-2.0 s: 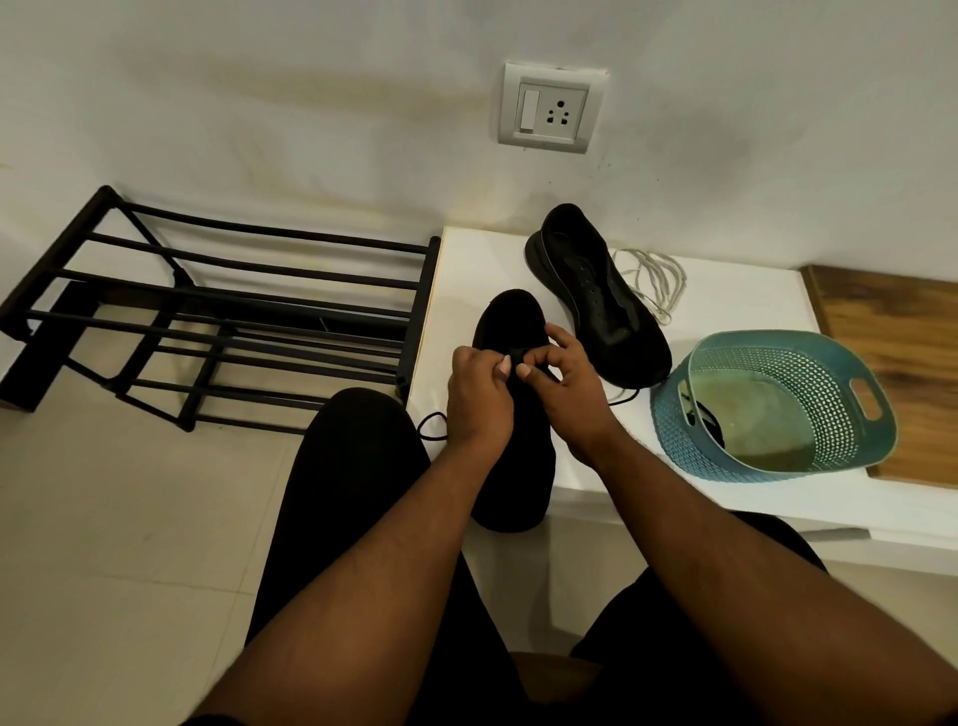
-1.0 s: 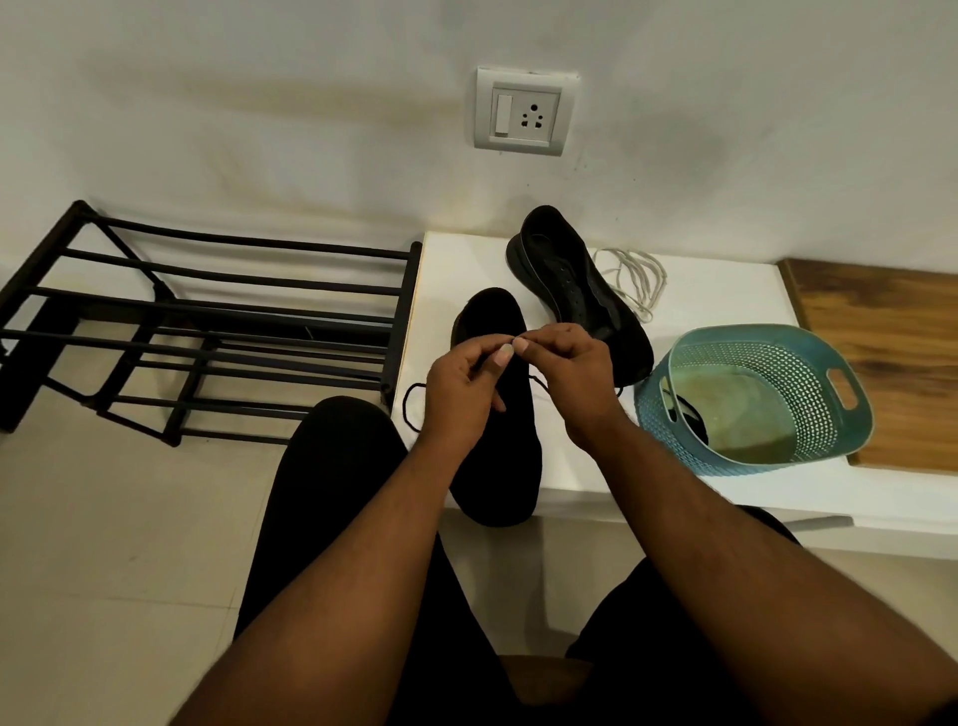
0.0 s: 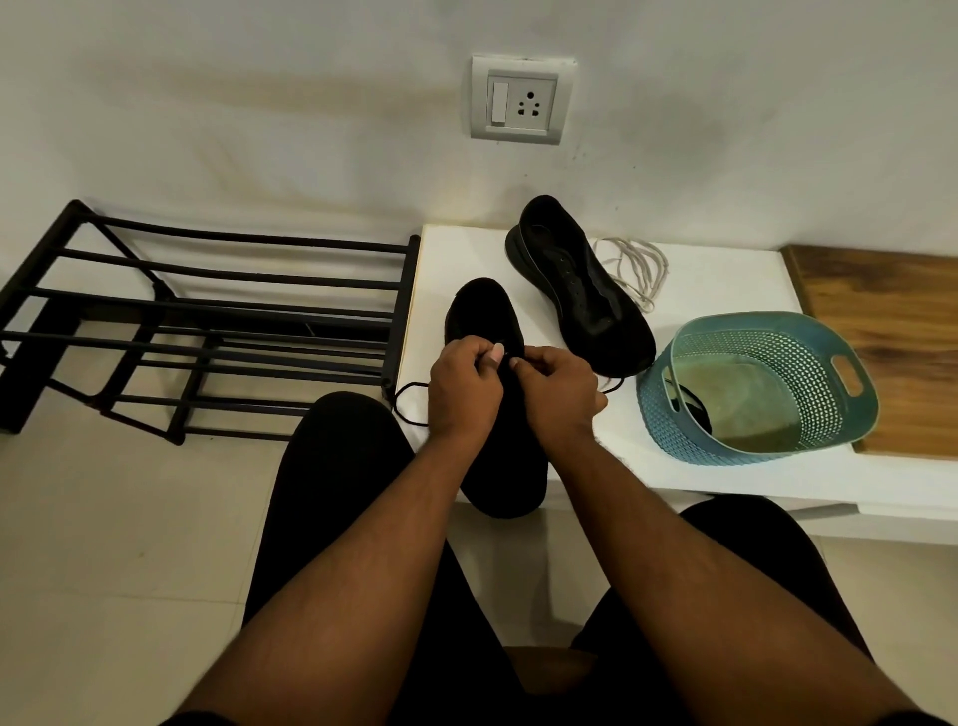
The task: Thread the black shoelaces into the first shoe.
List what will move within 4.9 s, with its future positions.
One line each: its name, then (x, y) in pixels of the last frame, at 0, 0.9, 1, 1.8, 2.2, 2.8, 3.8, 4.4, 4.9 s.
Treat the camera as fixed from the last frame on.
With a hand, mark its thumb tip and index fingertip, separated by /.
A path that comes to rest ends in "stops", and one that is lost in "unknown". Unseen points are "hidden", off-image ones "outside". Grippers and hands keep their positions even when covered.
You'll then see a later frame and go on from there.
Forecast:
black shoelace: (504, 364) (517, 358) (523, 359) (541, 351) (534, 334) (528, 352) (539, 360) (518, 368) (509, 348)
left hand: (493, 345)/(493, 356) (510, 356)/(497, 316) (513, 363)/(503, 315) (516, 369)/(490, 338) (500, 377)/(487, 339) (479, 369)/(450, 336) (480, 385)/(488, 390) (507, 343)/(496, 326) (503, 361)/(491, 344)
right hand: (520, 354)/(521, 347) (517, 347)/(513, 353) (522, 340)/(519, 346) (552, 316)/(542, 282) (581, 286)/(574, 287) (540, 367)/(551, 339) (618, 380)/(623, 358) (530, 364)/(523, 376) (514, 332)/(509, 332)

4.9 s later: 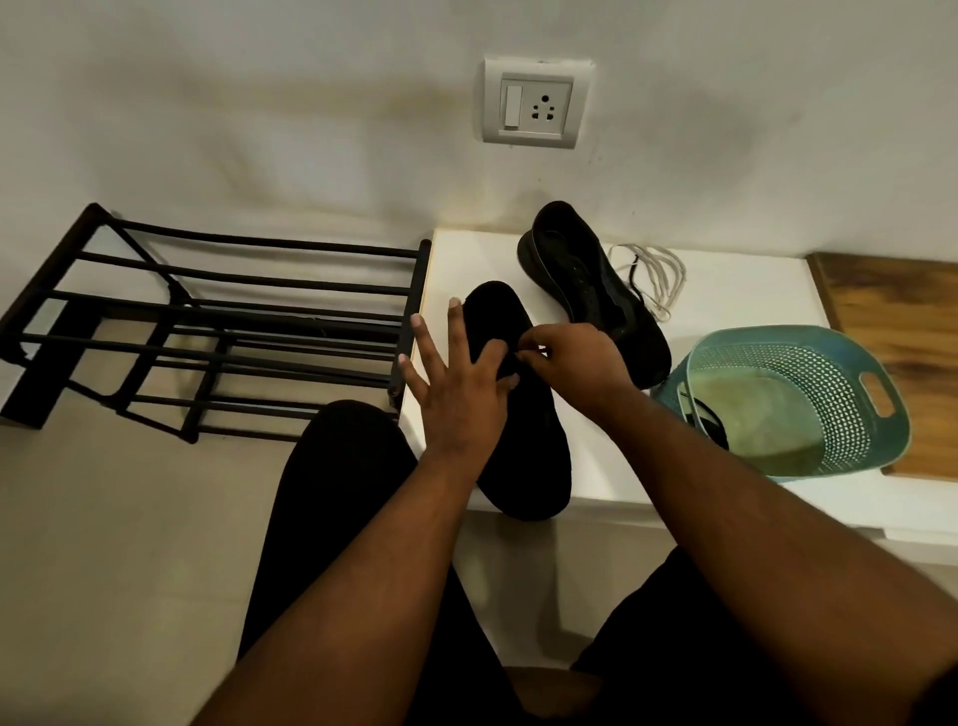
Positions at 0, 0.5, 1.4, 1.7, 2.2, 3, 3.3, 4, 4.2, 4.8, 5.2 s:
black sneaker: (518, 407) (516, 408) (513, 410) (509, 412) (507, 414) (506, 420) (510, 418) (552, 454) stops
black shoelace: (518, 359) (516, 368) (509, 370) (508, 360) (529, 342) (490, 369) (484, 370) (514, 371) (521, 370) (536, 375) (542, 357)
left hand: (512, 373)/(499, 355) (508, 376)/(505, 368) (507, 369)/(504, 366) (491, 344)/(487, 348) (502, 343)/(483, 347) (481, 361)/(489, 365) (465, 362)/(482, 369) (309, 261)/(318, 291) (257, 299)/(254, 329) (483, 385)/(491, 420) (466, 314)/(487, 320)
right hand: (523, 344)/(519, 343) (530, 351)/(524, 354) (515, 361)/(510, 368) (517, 364)/(520, 348) (537, 319)/(531, 319) (501, 360)/(496, 361) (509, 362)/(514, 338) (609, 355)/(609, 356) (627, 356)/(623, 353) (586, 379)/(587, 403) (607, 329)/(601, 333)

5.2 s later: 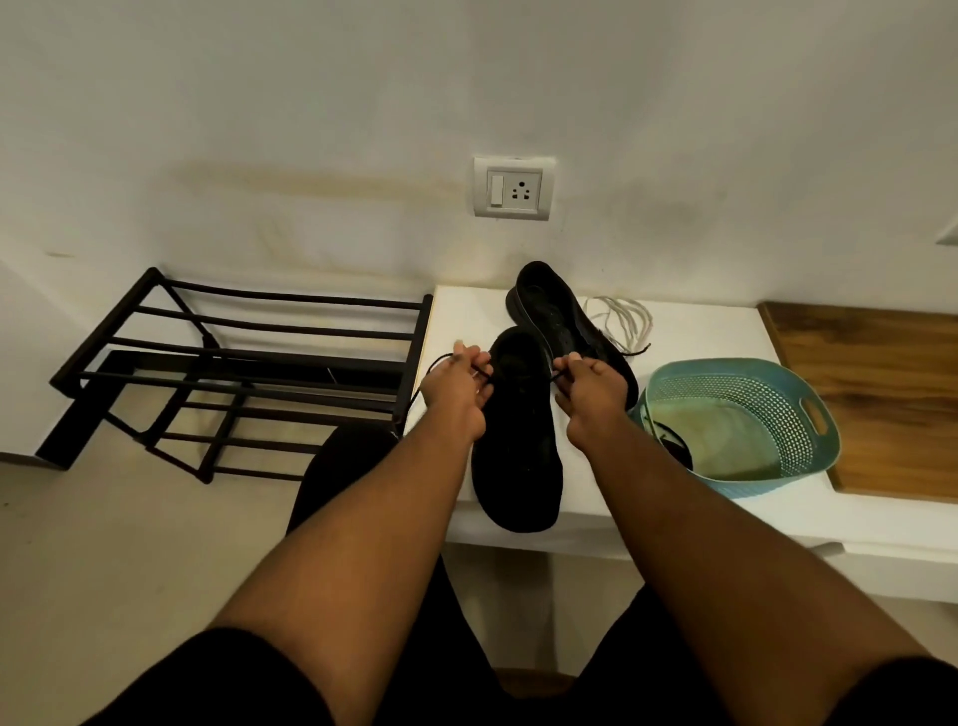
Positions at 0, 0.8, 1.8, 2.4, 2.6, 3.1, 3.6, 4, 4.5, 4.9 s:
black shoelace: (521, 382) (527, 356) (537, 404) (537, 415) (531, 407) (523, 374) (501, 362) (496, 347) (487, 353) (498, 358)
left hand: (457, 346)/(475, 352) (521, 349)/(539, 355) (445, 417)/(426, 433) (535, 426)/(519, 418) (503, 412)/(493, 422) (495, 347)/(509, 357) (476, 325)/(486, 336) (483, 337)/(473, 328) (470, 344)/(473, 351) (494, 344)/(453, 304)
right hand: (574, 359)/(568, 361) (532, 337)/(542, 349) (655, 342)/(665, 343) (555, 404)/(549, 399) (585, 373)/(581, 369) (551, 343)/(549, 358) (522, 318)/(519, 332) (522, 342)/(514, 324) (505, 361)/(488, 358) (497, 370)/(489, 349)

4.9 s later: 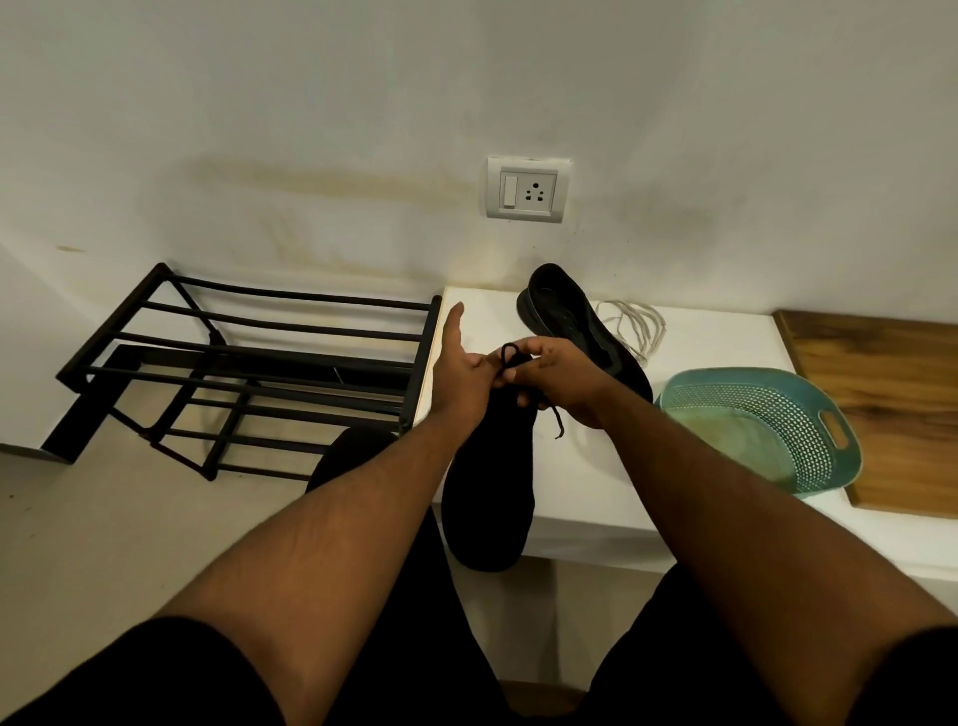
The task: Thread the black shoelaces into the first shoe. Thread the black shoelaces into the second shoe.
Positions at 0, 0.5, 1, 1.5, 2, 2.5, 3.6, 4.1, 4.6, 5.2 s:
black sneaker: (494, 464) (494, 464) (494, 464) (494, 464) (507, 449) (505, 444) (505, 424) (479, 326) (481, 337) (481, 337)
black sneaker: (581, 329) (581, 329) (581, 329) (581, 329) (581, 329) (581, 329) (581, 329) (581, 329) (581, 331) (568, 401)
black shoelace: (510, 364) (510, 366) (511, 373) (528, 398) (526, 416) (481, 325) stops
left hand: (506, 349)/(465, 308) (506, 335)/(500, 354) (503, 360)/(502, 368) (502, 375)/(484, 388) (511, 434)/(505, 451) (494, 503)/(484, 514) (558, 512)/(489, 436) (511, 381)/(464, 329) (567, 390)/(538, 341) (564, 487)/(555, 418)
right hand: (508, 375)/(500, 354) (509, 371)/(518, 374) (519, 382)/(534, 378) (521, 390)/(538, 373) (526, 405)/(547, 385) (535, 362)/(560, 353) (526, 456)/(538, 425) (498, 358)/(506, 322) (578, 347)/(592, 329) (546, 474)/(554, 425)

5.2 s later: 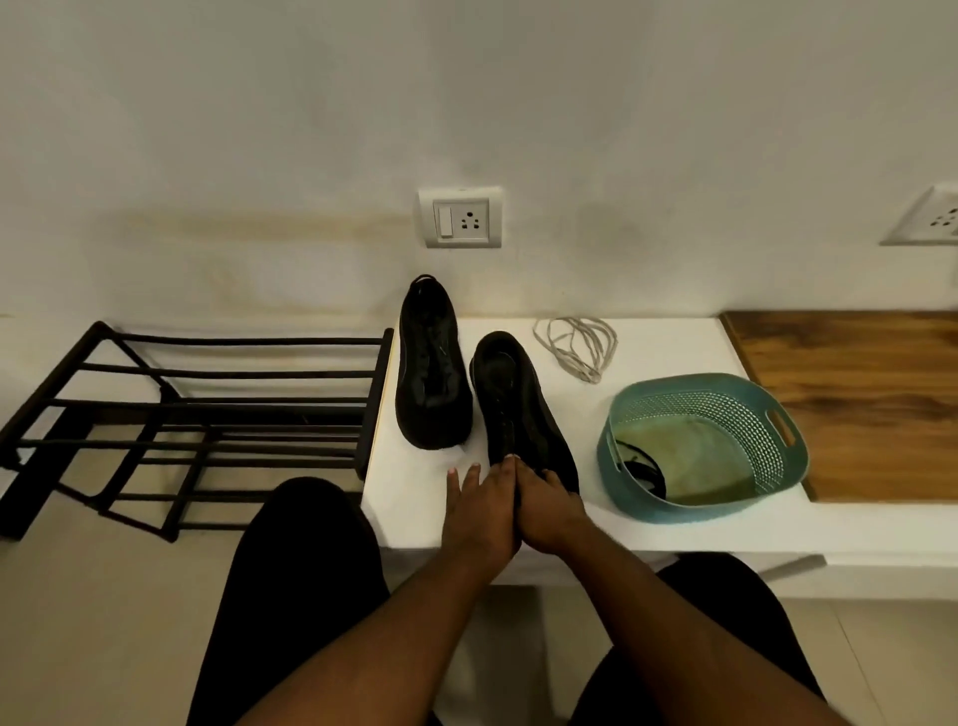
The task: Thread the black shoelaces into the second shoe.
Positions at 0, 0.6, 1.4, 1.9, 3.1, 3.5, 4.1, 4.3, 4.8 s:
black sneaker: (519, 427) (520, 456) stops
black shoelace: (641, 470) (654, 452) (610, 461) (446, 512) (452, 559) (528, 574) (537, 624) (538, 621) (536, 617)
left hand: (523, 516)/(509, 445) (645, 456)/(653, 384) (587, 479)/(596, 473) (400, 521)/(415, 509) (395, 477)/(379, 440) (501, 538)/(509, 511) (517, 487)/(529, 465) (514, 490)/(533, 464) (532, 477)/(531, 465)
right hand: (504, 504)/(510, 452) (673, 427)/(657, 415) (643, 472)/(637, 451) (556, 579)/(553, 517) (561, 543)/(590, 494) (564, 517)/(563, 507) (557, 476)/(547, 476) (556, 474)/(554, 477) (545, 495)/(545, 456)

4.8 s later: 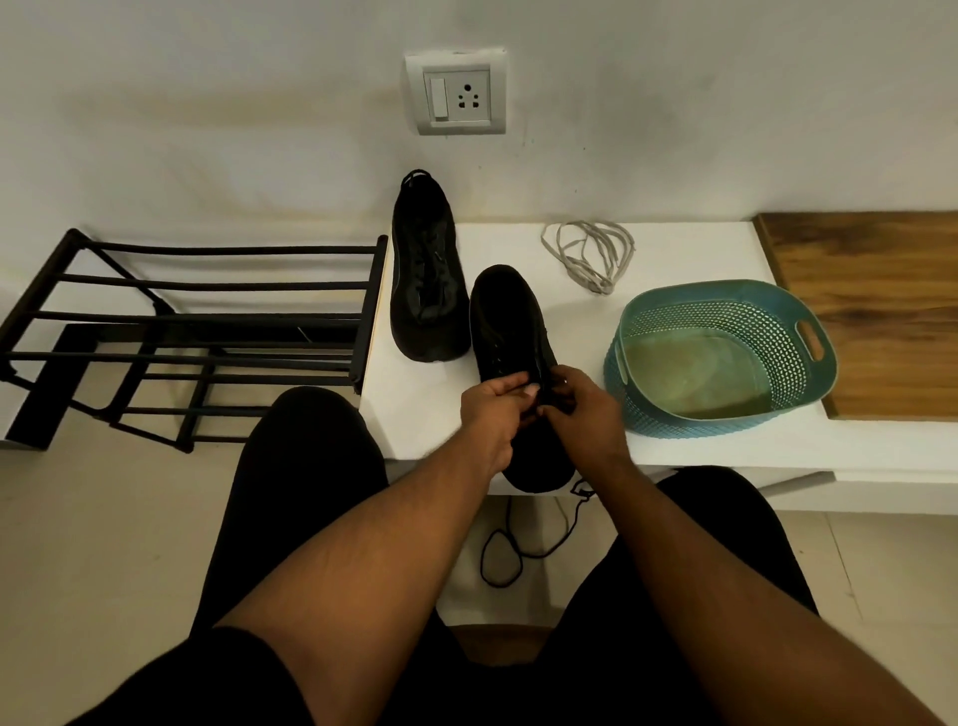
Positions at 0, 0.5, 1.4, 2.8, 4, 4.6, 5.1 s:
black sneaker: (519, 374) (519, 380) (523, 386) (504, 387) stops
black shoelace: (534, 524) (524, 520) (511, 366) (467, 443) (387, 468) (441, 372) (480, 396)
left hand: (533, 391)/(533, 378) (452, 234)/(471, 218) (486, 281)/(475, 291) (428, 461)/(408, 479) (368, 301)/(373, 279) (321, 265)/(315, 281) (466, 393)/(464, 392)
right hand: (546, 409)/(548, 370) (543, 407)/(547, 381) (542, 401)/(539, 399) (561, 428)/(552, 421) (514, 366)/(508, 378) (575, 371)/(568, 363) (508, 390)/(498, 381)

